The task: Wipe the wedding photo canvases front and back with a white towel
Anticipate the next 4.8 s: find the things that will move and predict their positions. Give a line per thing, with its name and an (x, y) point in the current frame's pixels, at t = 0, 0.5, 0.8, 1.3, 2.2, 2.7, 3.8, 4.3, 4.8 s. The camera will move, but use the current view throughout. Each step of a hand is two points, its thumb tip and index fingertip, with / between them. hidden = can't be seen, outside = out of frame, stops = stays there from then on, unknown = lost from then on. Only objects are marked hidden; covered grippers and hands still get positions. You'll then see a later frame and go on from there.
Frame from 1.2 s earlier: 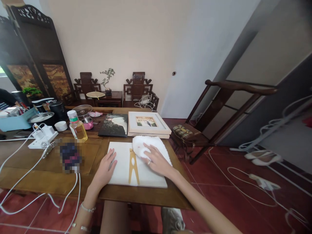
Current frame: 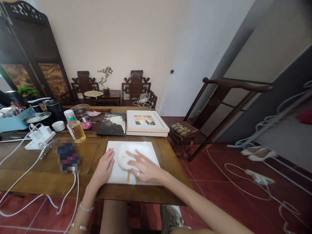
white towel: (137, 158) (135, 173) (136, 151) (133, 173) (135, 158) (128, 144) (149, 146) (157, 174) (153, 154)
right hand: (131, 170)/(126, 168) (130, 197)/(122, 193) (128, 158)/(127, 159) (126, 198)/(120, 192) (129, 167)/(128, 169) (119, 144)/(116, 145) (141, 149)/(145, 153) (157, 189)/(157, 189) (146, 155)/(147, 159)

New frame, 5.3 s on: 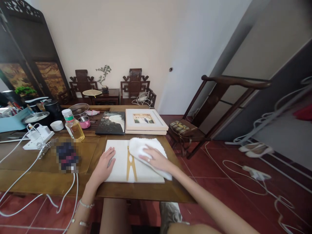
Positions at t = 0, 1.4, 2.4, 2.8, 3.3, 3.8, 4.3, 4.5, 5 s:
white towel: (148, 153) (136, 166) (134, 146) (132, 169) (133, 146) (133, 156) (124, 142) (141, 143) (156, 172)
right hand: (140, 156)/(144, 161) (139, 191)/(130, 188) (127, 154)/(122, 152) (129, 190)/(121, 185) (124, 159)/(120, 156) (128, 164)/(126, 165) (118, 142)/(117, 143) (134, 142)/(131, 143) (156, 185)/(151, 180)

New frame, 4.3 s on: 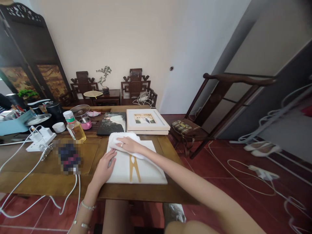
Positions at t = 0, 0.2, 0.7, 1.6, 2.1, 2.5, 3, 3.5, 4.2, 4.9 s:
white towel: (125, 143) (143, 143) (158, 173) (155, 167) (142, 166) (139, 146) (134, 173) (133, 149) (132, 147) (124, 143)
left hand: (116, 159)/(118, 153) (116, 159)/(119, 153) (116, 159)/(118, 153) (116, 159)/(118, 153) (116, 159)/(119, 153) (116, 159)/(118, 152) (114, 161)/(119, 152) (116, 159)/(119, 152) (113, 156)/(115, 147) (117, 160)/(119, 155)
right hand: (119, 143)/(118, 144) (136, 142)/(133, 143) (159, 186)/(153, 181) (153, 171)/(150, 171) (139, 180)/(135, 182) (133, 150)/(131, 151) (136, 195)/(128, 193) (128, 163)/(124, 161) (123, 159)/(120, 158) (117, 145)/(117, 148)

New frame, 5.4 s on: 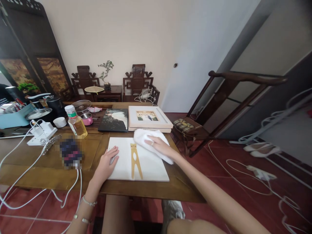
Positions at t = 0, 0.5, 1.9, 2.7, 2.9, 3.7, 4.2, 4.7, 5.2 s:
white towel: (152, 142) (158, 160) (143, 170) (137, 168) (137, 152) (138, 146) (135, 165) (127, 141) (155, 143)
left hand: (119, 157)/(121, 152) (119, 157)/(122, 151) (119, 156)/(122, 151) (117, 158)/(123, 151) (118, 156)/(122, 151) (116, 155)/(119, 147) (114, 152)/(118, 145) (117, 155)/(120, 148) (118, 156)/(120, 149)
right hand: (144, 142)/(142, 140) (157, 166)/(153, 165) (143, 189)/(140, 190) (135, 188)/(130, 186) (133, 163)/(131, 162) (130, 154)/(130, 156) (133, 183)/(132, 185) (116, 143)/(116, 145) (147, 144)/(145, 144)

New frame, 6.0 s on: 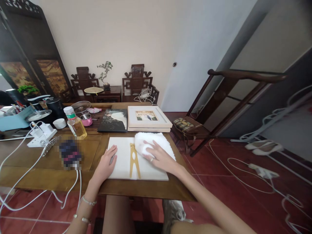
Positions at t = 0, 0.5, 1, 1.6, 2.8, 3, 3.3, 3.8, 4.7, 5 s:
white towel: (153, 147) (158, 162) (158, 153) (152, 147) (136, 157) (136, 168) (143, 144) (135, 165) (131, 163) (131, 140)
left hand: (117, 156)/(120, 149) (117, 156)/(120, 149) (117, 156)/(119, 149) (117, 156)/(119, 149) (116, 156)/(119, 149) (116, 157)/(120, 149) (117, 156)/(120, 149) (116, 157)/(120, 149) (113, 152)/(114, 144) (117, 155)/(119, 148)
right hand: (146, 156)/(145, 158) (157, 168)/(154, 168) (154, 157)/(153, 159) (145, 145)/(145, 149) (131, 176)/(128, 172) (138, 197)/(132, 189) (138, 157)/(133, 152) (138, 188)/(129, 187) (130, 183)/(123, 179) (121, 149)/(119, 146)

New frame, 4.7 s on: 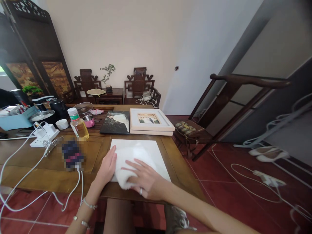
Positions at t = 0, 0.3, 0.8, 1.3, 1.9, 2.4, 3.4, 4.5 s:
white towel: (134, 166) (134, 143) (133, 140) (159, 162) (154, 145) (159, 166) (154, 147) (138, 167)
left hand: (116, 154)/(117, 146) (119, 157)/(121, 151) (119, 159)/(120, 151) stops
right hand: (133, 186)/(125, 182) (123, 151)/(121, 148) (126, 146)/(123, 146) (154, 178)/(150, 177) (148, 156)/(145, 156) (160, 184)/(155, 184) (147, 156)/(144, 156) (137, 186)/(131, 185)

